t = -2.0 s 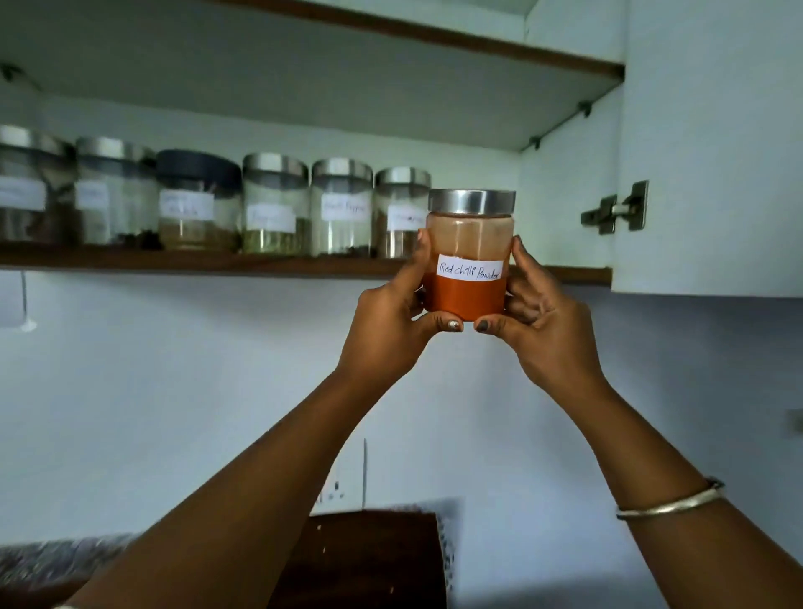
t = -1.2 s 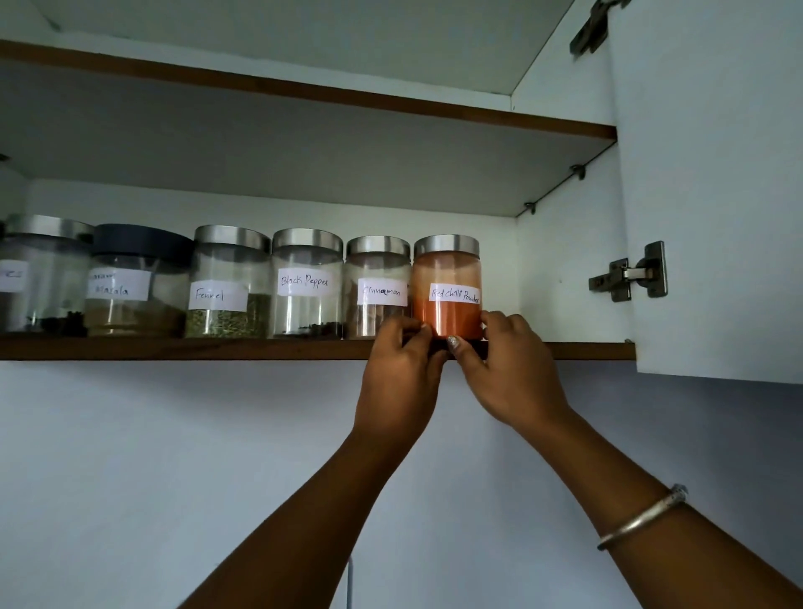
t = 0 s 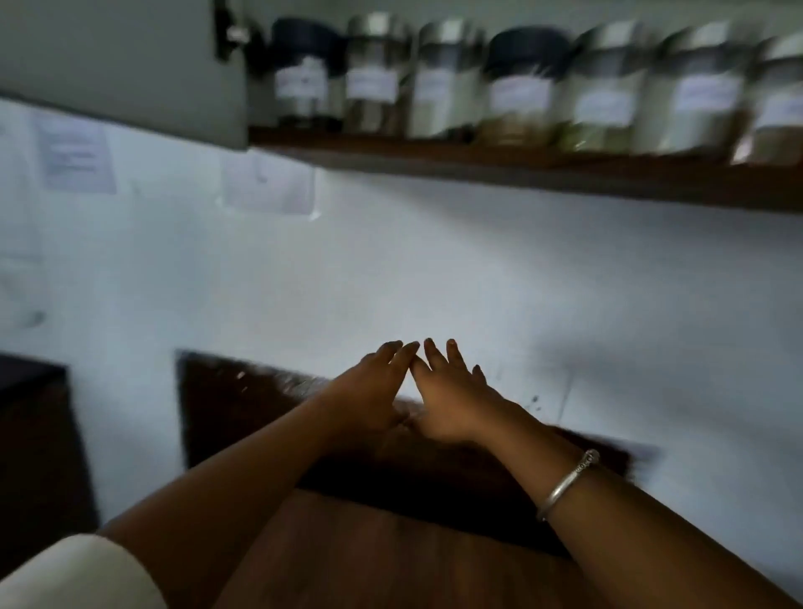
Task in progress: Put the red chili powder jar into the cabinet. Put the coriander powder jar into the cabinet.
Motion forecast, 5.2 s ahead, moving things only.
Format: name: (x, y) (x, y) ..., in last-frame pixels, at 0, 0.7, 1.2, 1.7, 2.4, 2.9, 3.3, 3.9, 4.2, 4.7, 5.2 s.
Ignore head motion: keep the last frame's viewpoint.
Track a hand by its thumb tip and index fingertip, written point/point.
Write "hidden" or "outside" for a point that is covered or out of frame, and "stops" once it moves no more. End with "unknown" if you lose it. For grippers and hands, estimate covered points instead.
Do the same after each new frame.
coriander powder jar with dark lid: hidden (133, 554) (140, 564) (249, 532) (451, 541) (528, 545) (566, 551) (678, 522) outside outside outside
left hand: (412, 410)/(413, 338) (126, 579)/(140, 518) (132, 579)/(137, 532) (235, 510)/(231, 495) (453, 555)/(418, 500) (528, 569)/(494, 487) (544, 584)/(510, 486) (624, 565)/(584, 458) (792, 465)/(775, 389) outside outside
right hand: (401, 419)/(407, 346) (122, 589)/(166, 509) (148, 572)/(170, 528) (239, 546)/(304, 474) (453, 594)/(496, 512) (532, 598)/(590, 517) outside/(632, 524) (686, 591)/(733, 500) outside outside outside

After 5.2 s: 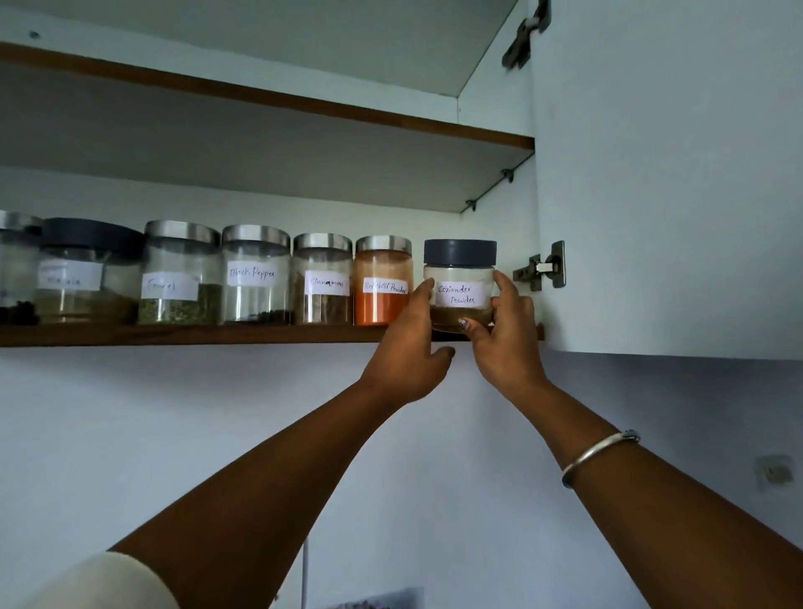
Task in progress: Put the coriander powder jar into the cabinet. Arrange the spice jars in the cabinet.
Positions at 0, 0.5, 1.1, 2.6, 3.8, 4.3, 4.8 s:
coriander powder jar with dark lid: (459, 286) (444, 284) stops
left hand: (456, 345)/(436, 275) (466, 367)/(451, 308) (444, 423)/(435, 328) outside outside outside outside
right hand: (465, 321)/(493, 267) (449, 318)/(471, 284) (413, 397)/(442, 318) outside outside outside/(25, 272) outside

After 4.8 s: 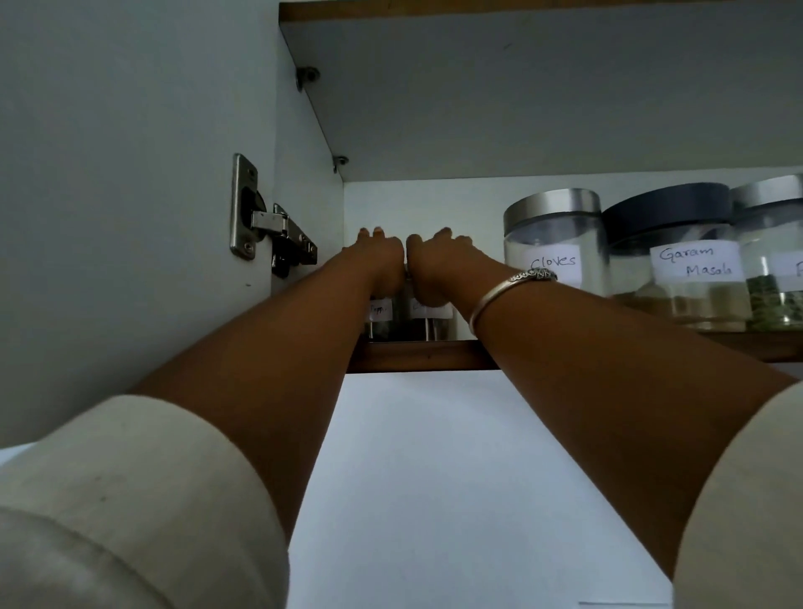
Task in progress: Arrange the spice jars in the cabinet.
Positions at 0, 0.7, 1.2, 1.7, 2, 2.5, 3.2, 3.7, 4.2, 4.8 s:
cloves jar with steel lid: (556, 249) (556, 249) (560, 271) (526, 287) (508, 298) (495, 302) (490, 304) (476, 270) stops
garam masala jar with dark lid: (678, 259) (678, 259) (671, 269) (608, 291) (580, 300) (562, 302) (552, 303) stops
fennel jar with steel lid: (772, 254) (772, 254) (772, 254) (772, 254) (772, 254) (772, 254) (772, 254) (772, 254) (772, 254) (790, 266)
left hand: (391, 281)/(391, 243) (527, 215)/(517, 151) (573, 194)/(579, 191) (523, 227)/(539, 213) (513, 250)/(521, 240) (503, 264)/(497, 262) (502, 274)/(499, 275) (548, 296)/(531, 259) (702, 281)/(662, 197) outside
right hand: (415, 279)/(420, 253) (529, 214)/(520, 164) (693, 216)/(639, 190) (619, 255)/(587, 233) (576, 271)/(571, 262) (558, 277)/(571, 275) (552, 281)/(562, 284) (546, 294)/(538, 243) (685, 236)/(662, 178) outside

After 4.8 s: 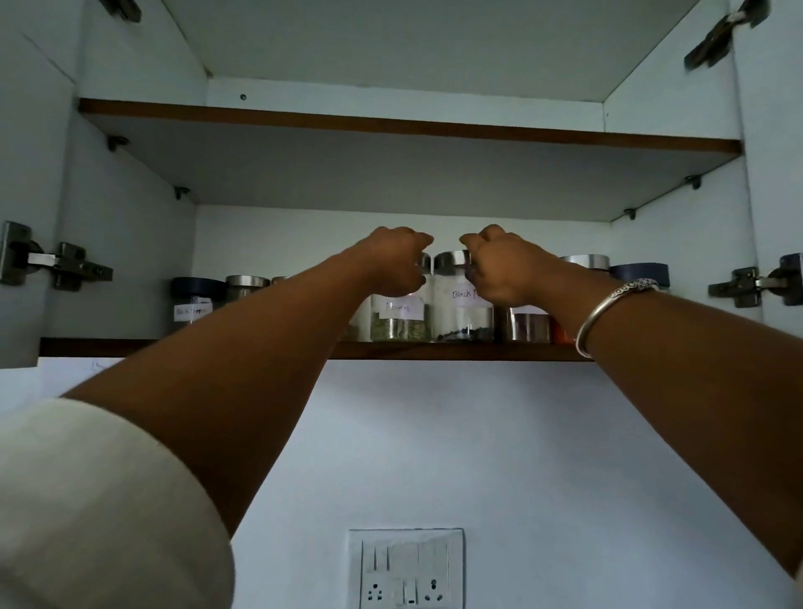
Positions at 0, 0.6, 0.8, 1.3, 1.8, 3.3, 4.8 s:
red chili powder jar with steel lid: (583, 270) (583, 270) (583, 270) (583, 270) (583, 270) (583, 270) (576, 306)
fennel jar with steel lid: (400, 303) (395, 306) (392, 307) (388, 312) (384, 310) (406, 305) (406, 305)
black pepper jar with steel lid: (462, 298) (453, 303) (446, 306) (435, 312) (428, 309) (426, 322) (426, 322)
cinnamon jar with steel lid: (527, 319) (527, 319) (527, 319) (527, 319) (527, 319) (527, 319) (519, 305)
left hand: (419, 274)/(427, 231) (399, 263)/(415, 254) (394, 270)/(411, 260) (391, 284)/(403, 279) (386, 290)/(391, 290) (460, 302)/(458, 259) (514, 270)/(513, 258)
right hand: (468, 274)/(464, 240) (464, 271)/(459, 273) (455, 279)/(447, 275) (435, 291)/(433, 286) (434, 296)/(436, 300) (460, 290)/(456, 244) (575, 277)/(557, 255)

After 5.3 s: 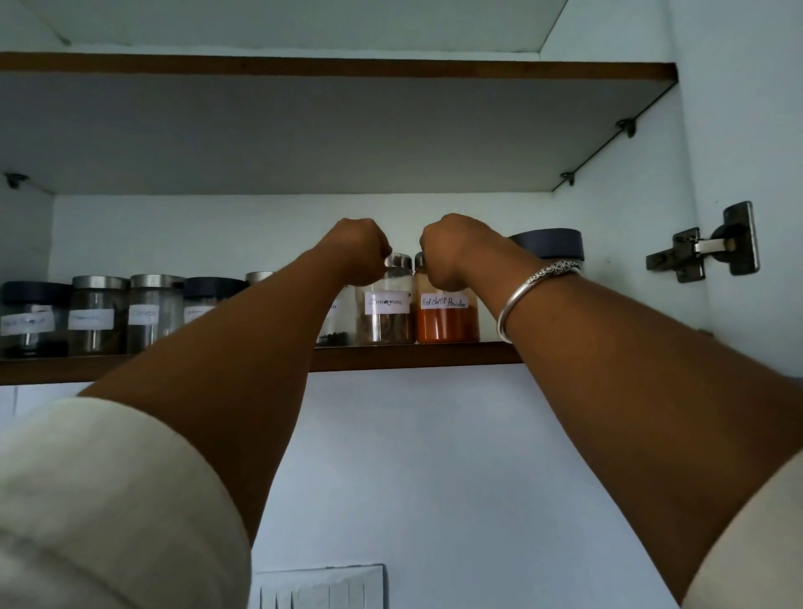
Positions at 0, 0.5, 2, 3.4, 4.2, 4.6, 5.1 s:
red chili powder jar with steel lid: (445, 299) (436, 302) (423, 304) (423, 295) stops
coriander powder jar with dark lid: (550, 257) (550, 257) (550, 257) (505, 299) (477, 304) (475, 305) (476, 320)
cinnamon jar with steel lid: (385, 300) (381, 306) (379, 309) (370, 289) stops
left hand: (373, 259)/(386, 246) (372, 272)/(379, 267) (373, 302)/(379, 277) (422, 303)/(398, 334) (429, 297)/(406, 329) (428, 297)/(403, 327) (350, 307)/(326, 346)
right hand: (436, 265)/(436, 263) (432, 275)/(432, 274) (426, 296)/(413, 278) (513, 278)/(507, 253) (491, 291)/(486, 270) (490, 292)/(485, 274) (456, 320)/(448, 281)

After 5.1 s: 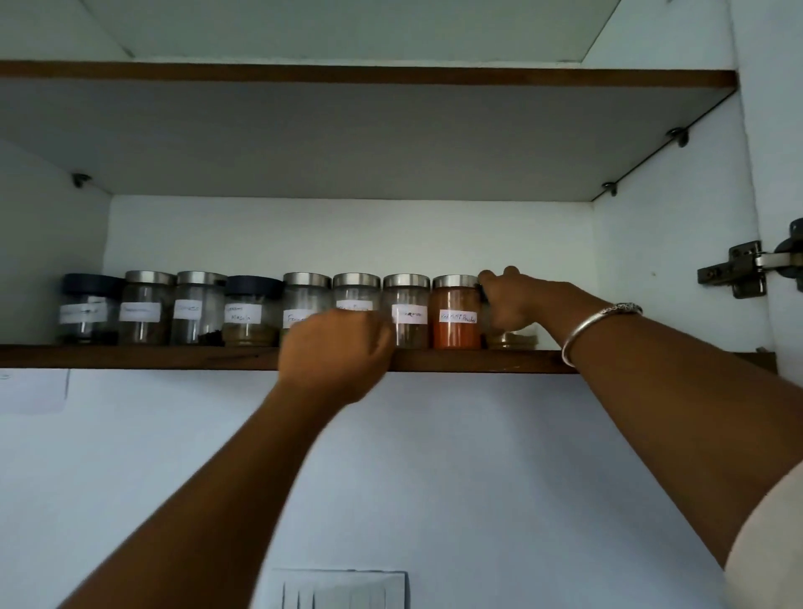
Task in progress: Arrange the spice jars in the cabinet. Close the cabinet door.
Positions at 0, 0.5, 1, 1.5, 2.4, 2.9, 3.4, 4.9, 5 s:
coriander powder jar with dark lid: (511, 329) (502, 308) (502, 308) (502, 308) (502, 308) (502, 308) (502, 308) hidden hidden
left hand: (391, 310)/(366, 347) (152, 312)/(157, 346) outside/(25, 350) outside outside stops
right hand: (491, 328)/(483, 288) (353, 333)/(353, 311) (224, 339)/(240, 303) (308, 302)/(308, 277) (234, 282)/(228, 241) (162, 311)/(137, 272) (118, 336)/(139, 312) unknown

